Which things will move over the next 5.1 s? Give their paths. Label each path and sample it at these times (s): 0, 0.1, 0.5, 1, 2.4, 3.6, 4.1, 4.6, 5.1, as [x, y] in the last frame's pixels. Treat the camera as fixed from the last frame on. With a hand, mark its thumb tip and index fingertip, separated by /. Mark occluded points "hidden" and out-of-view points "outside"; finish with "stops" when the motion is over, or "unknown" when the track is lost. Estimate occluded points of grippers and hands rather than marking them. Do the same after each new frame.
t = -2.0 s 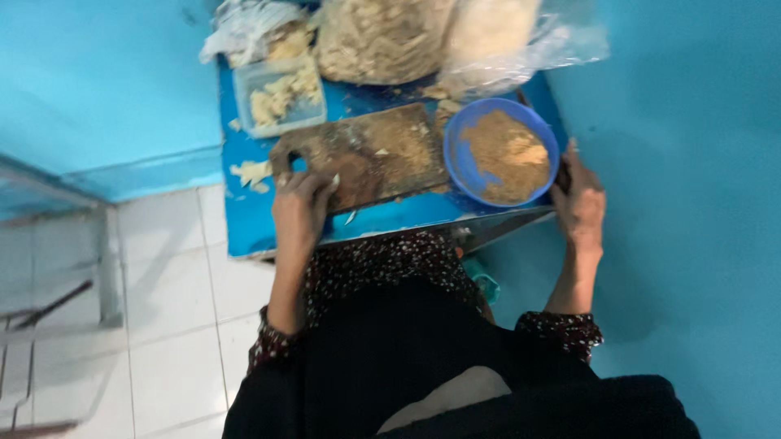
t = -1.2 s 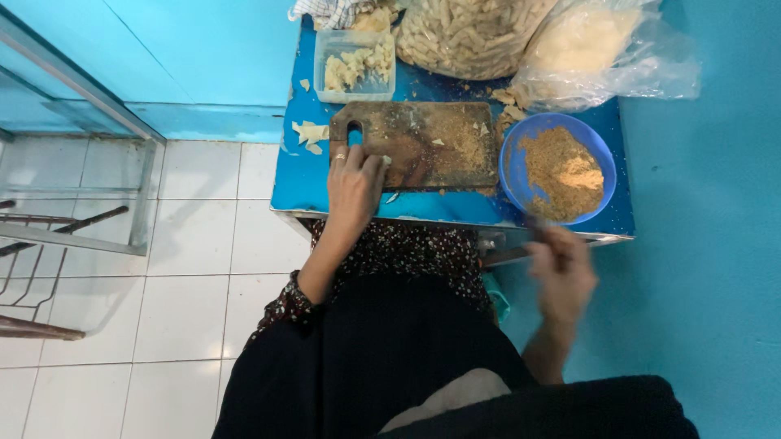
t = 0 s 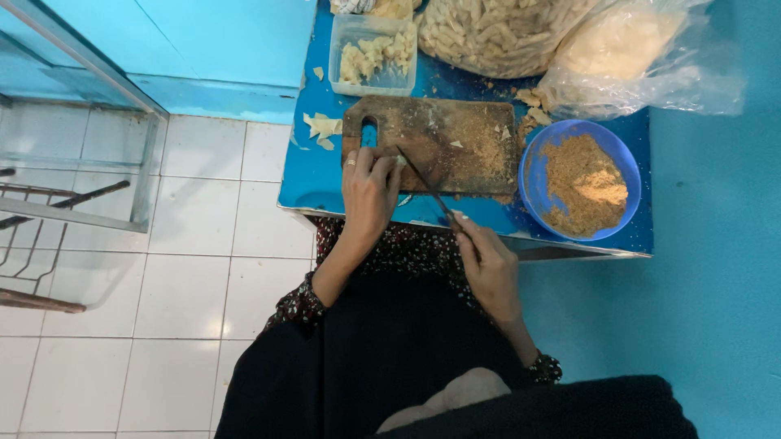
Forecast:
knife with wooden handle: [431, 191] [432, 190] [422, 207] [499, 201] [641, 218] stops
small rolled pastry: [399, 160] [400, 161] [401, 157] [401, 155] [414, 174] [407, 166] stops
left hand: [398, 166]/[393, 163] [398, 166]/[393, 162] [397, 166]/[393, 163] [395, 161]/[395, 152] [413, 184]/[408, 162] [395, 180]/[399, 168] [396, 185]/[391, 166] [402, 185]/[403, 169] [396, 183]/[397, 172]
right hand: [462, 235]/[463, 213] [462, 237]/[463, 214] [443, 237]/[443, 210] [518, 245]/[534, 219] [454, 202]/[464, 170] [410, 182]/[410, 133] [416, 183]/[415, 171] [416, 178]/[417, 169] [410, 184]/[415, 174]

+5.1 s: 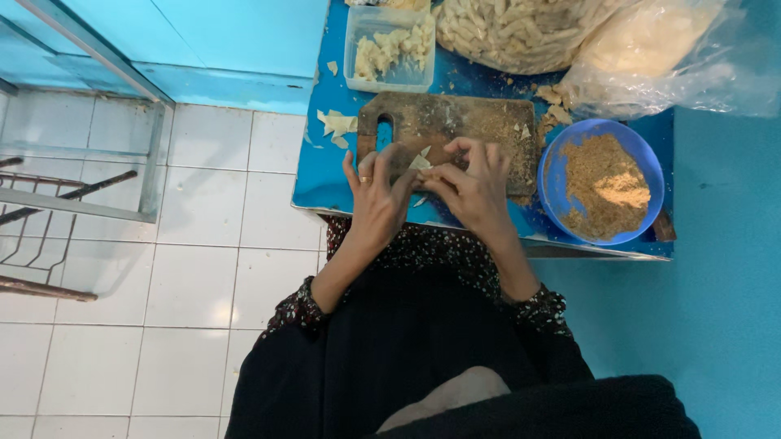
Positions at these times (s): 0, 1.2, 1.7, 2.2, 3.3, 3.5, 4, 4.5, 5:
small rolled pastry: [420, 166] [425, 168] [426, 168] [425, 170] [425, 170] [416, 163] [462, 151] hidden hidden
left hand: [410, 181]/[411, 170] [417, 180]/[417, 170] [417, 181]/[417, 171] [418, 181]/[418, 173] [414, 166]/[407, 161] [406, 158]/[402, 155] [377, 162]/[375, 154] [368, 165]/[366, 158] [404, 144]/[402, 131]
right hand: [425, 183]/[429, 172] [434, 138]/[437, 116] [397, 93]/[403, 88] [438, 131]/[430, 131] [429, 162]/[434, 162] [423, 165]/[429, 162] [479, 157]/[483, 151] outside [657, 107]/[655, 74]

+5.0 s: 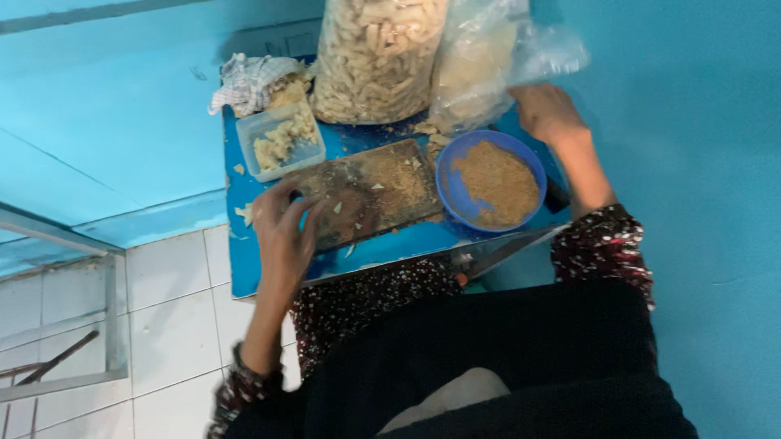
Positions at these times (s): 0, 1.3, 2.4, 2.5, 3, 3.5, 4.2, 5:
thick stack of round wrappers: hidden [486, 105] [342, 205] [379, 169] [319, 221] [313, 225] [270, 260] [262, 261]
thin floppy bunch of wrappers: hidden hidden hidden hidden hidden hidden [375, 165] [366, 211]
left hand: [320, 209]/[313, 199] [455, 73]/[460, 26] [263, 262]/[274, 250] [262, 269]/[272, 258] [271, 219]/[310, 188] [312, 239]/[330, 215] [213, 287]/[245, 239] [197, 284]/[230, 239]
right hand: [520, 108]/[506, 86] [516, 105]/[504, 89] [358, 195]/[355, 169] [384, 168]/[386, 141] [347, 256]/[314, 234] [331, 261]/[322, 227] [394, 165]/[378, 154] [394, 203]/[380, 188]

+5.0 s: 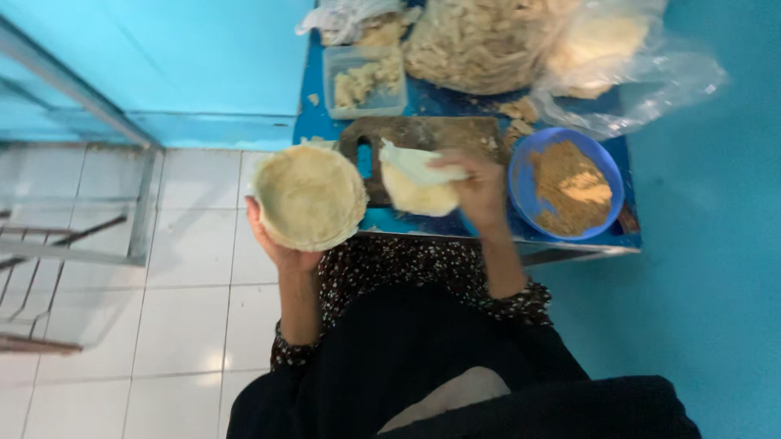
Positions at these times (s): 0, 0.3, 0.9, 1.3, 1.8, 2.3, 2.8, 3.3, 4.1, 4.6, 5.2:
thick stack of round wrappers: [310, 198] [314, 190] [322, 191] [317, 201] [323, 207] [350, 183] [386, 177] [365, 180] [357, 189] [320, 186] [310, 188]
thin floppy bunch of wrappers: [421, 178] [612, 147] [641, 27] [652, 12] [615, 10] [610, 14] hidden hidden hidden hidden hidden
single round wrapper: hidden hidden hidden hidden hidden hidden hidden hidden [419, 169] [523, 153] [387, 187]
clear plastic bag of wrappers: [610, 67] [610, 67] [616, 60] [627, 52] [626, 53] [623, 54] [609, 66] stops
left hand: [246, 201]/[285, 166] [253, 187]/[291, 155] [261, 183]/[302, 154] [259, 195]/[297, 169] [268, 199]/[307, 174] [285, 175]/[332, 149] [342, 175]/[378, 149] [346, 160]/[371, 155] [318, 178]/[337, 161] [322, 174]/[296, 148] [343, 185]/[390, 167]
right hand: [453, 178]/[445, 159] [645, 159]/[645, 144] [649, 20]/[644, 10] outside outside outside [550, 172]/[554, 169] [381, 203]/[381, 190] [441, 158]/[435, 145] [515, 150]/[527, 136] [419, 182]/[413, 171]

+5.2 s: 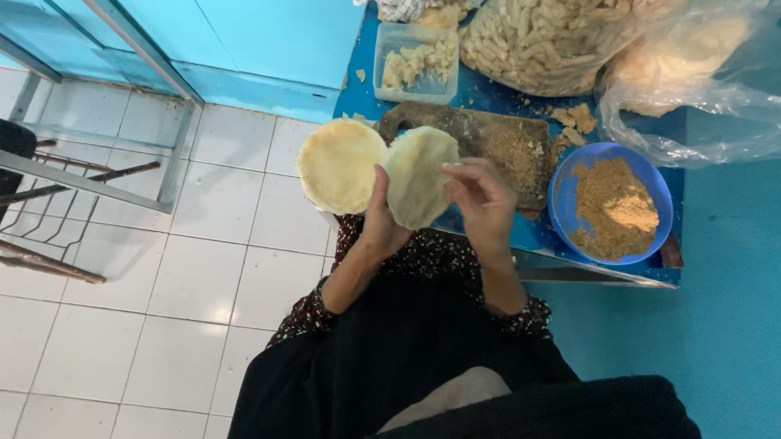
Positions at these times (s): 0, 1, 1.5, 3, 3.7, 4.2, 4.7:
single round wrapper: [420, 177] [431, 183] [431, 189] [447, 198] [436, 191] [441, 209] [444, 219]
left hand: [376, 167]/[426, 156] [432, 189]/[426, 172] [420, 184]/[422, 181] [401, 180]/[404, 177] [427, 204]/[429, 203] [424, 200]/[421, 180] [429, 211]/[428, 190]
right hand: [454, 177]/[450, 165] [441, 186]/[441, 181] [468, 181]/[459, 177] [481, 184]/[470, 183] [461, 193]/[453, 179] [457, 196]/[464, 177] [448, 202]/[451, 192]

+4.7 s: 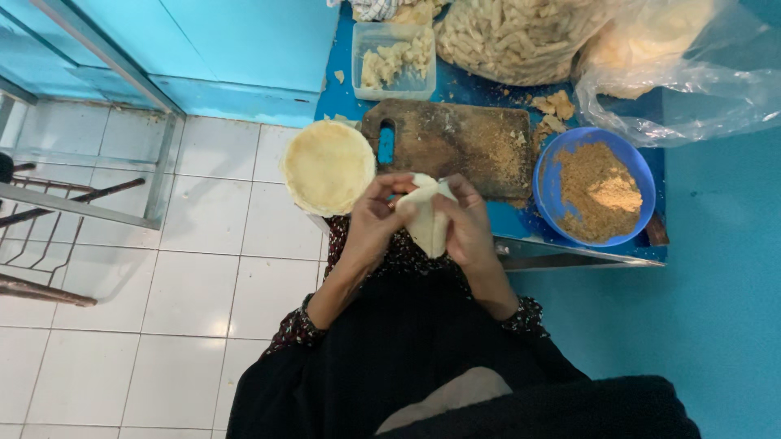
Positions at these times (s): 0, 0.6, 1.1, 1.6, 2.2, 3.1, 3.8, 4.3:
single round wrapper: [433, 213] [461, 210] [551, 129] [436, 137] [438, 133] [438, 133] hidden hidden
single round wrapper: hidden [397, 206] [254, 190] [312, 190] [430, 177] [459, 170] [442, 149] [440, 149]
left hand: [417, 207]/[415, 187] [372, 194]/[368, 177] [261, 193]/[238, 171] [302, 192]/[280, 163] [414, 173]/[411, 133] [420, 154]/[426, 125] [410, 123]/[415, 101] [442, 201]/[441, 181]
right hand: [436, 196]/[438, 186] [490, 186]/[467, 180] [547, 117]/[551, 96] [436, 172]/[426, 156] [454, 181]/[449, 135] [497, 161]/[504, 128] [465, 126]/[468, 99] [674, 95]/[679, 65]

